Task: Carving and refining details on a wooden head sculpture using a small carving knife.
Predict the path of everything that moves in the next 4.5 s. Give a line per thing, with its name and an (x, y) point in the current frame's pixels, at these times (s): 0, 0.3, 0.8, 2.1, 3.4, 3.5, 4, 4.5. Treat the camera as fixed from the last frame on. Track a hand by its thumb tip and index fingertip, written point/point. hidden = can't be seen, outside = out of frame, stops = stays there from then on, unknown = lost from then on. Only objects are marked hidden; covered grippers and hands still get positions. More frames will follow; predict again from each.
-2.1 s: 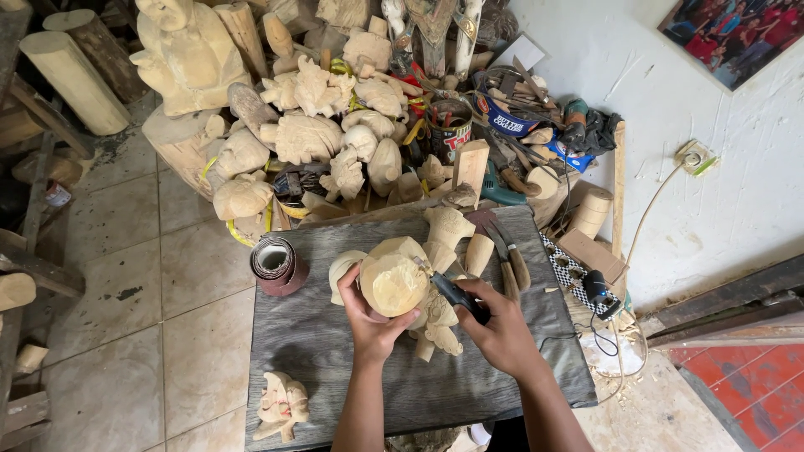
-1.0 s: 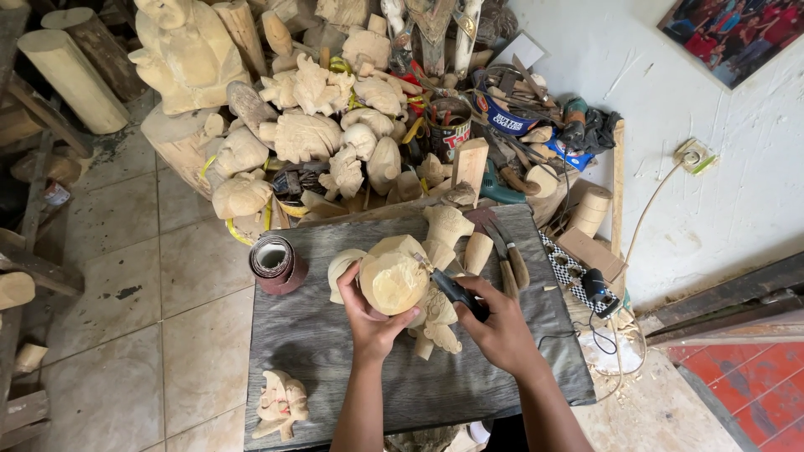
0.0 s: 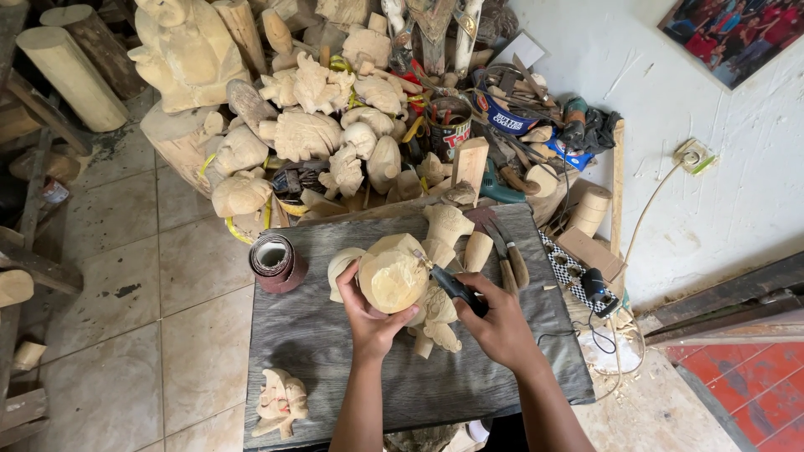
right hand: (461, 298)/(450, 280) (464, 299)/(454, 279) (463, 300)/(454, 280) (464, 298)/(454, 281) (454, 311)/(450, 287) (457, 309)/(452, 286) (452, 313)/(449, 288) (447, 313)/(445, 287)

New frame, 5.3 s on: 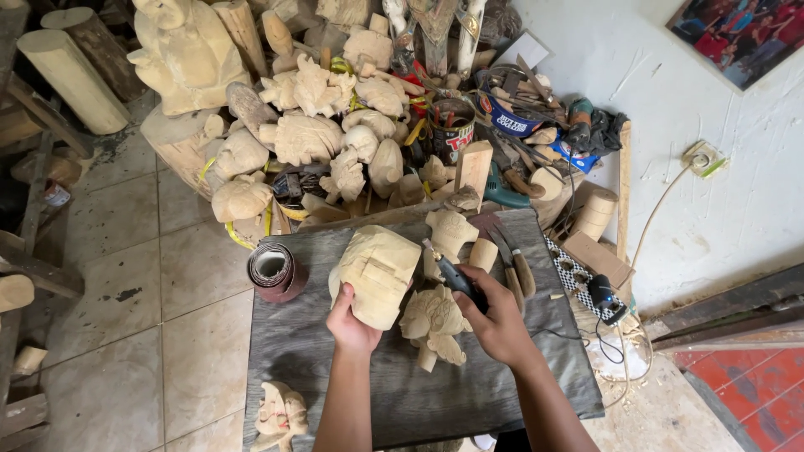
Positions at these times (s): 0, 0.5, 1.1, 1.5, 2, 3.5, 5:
pale wooden head sculpture: (376, 274) (378, 276) (385, 278) (384, 280) (382, 276) (388, 285) (388, 287)
dark handheld rotary carving tool: (460, 281) (468, 290) (468, 293) (467, 289) (458, 287) (452, 296) (452, 300)
left hand: (349, 281)/(356, 246) (337, 267)/(365, 248) (361, 289)/(370, 255) (372, 302)/(356, 257) (385, 306)/(347, 259) (420, 308)/(353, 279) (419, 309)/(353, 282)
right hand: (464, 291)/(456, 265) (467, 298)/(457, 272) (465, 305)/(460, 277) (467, 302)/(462, 276) (456, 298)/(451, 274) (453, 309)/(445, 279) (454, 312)/(444, 283)

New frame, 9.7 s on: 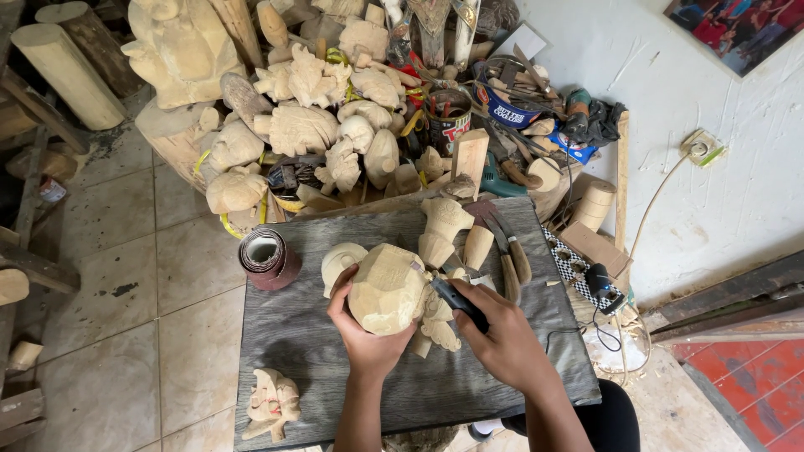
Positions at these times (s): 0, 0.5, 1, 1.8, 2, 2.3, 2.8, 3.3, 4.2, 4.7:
pale wooden head sculpture: (387, 289) (388, 290) (389, 289) (387, 289) (387, 288) (388, 289) (391, 286) (394, 275) (400, 262) (401, 261)
dark handheld rotary carving tool: (457, 301) (457, 298) (457, 303) (459, 301) (455, 307) (459, 299) (460, 295) (462, 287) (467, 275) (464, 278)
left hand: (418, 312)/(350, 284) (418, 314)/(352, 284) (420, 314)/(352, 282) (418, 313)/(351, 282) (419, 314)/(351, 282) (419, 314)/(352, 282) (419, 314)/(356, 274) (420, 308)/(364, 259) (411, 288)/(379, 245) (410, 289)/(381, 245)
right hand: (456, 314)/(449, 282) (458, 311)/(451, 279) (457, 316)/(448, 282) (460, 316)/(452, 284) (457, 321)/(444, 287) (460, 313)/(453, 281) (460, 308)/(451, 278) (460, 298)/(455, 267) (462, 283)/(454, 250) (464, 289)/(451, 256)

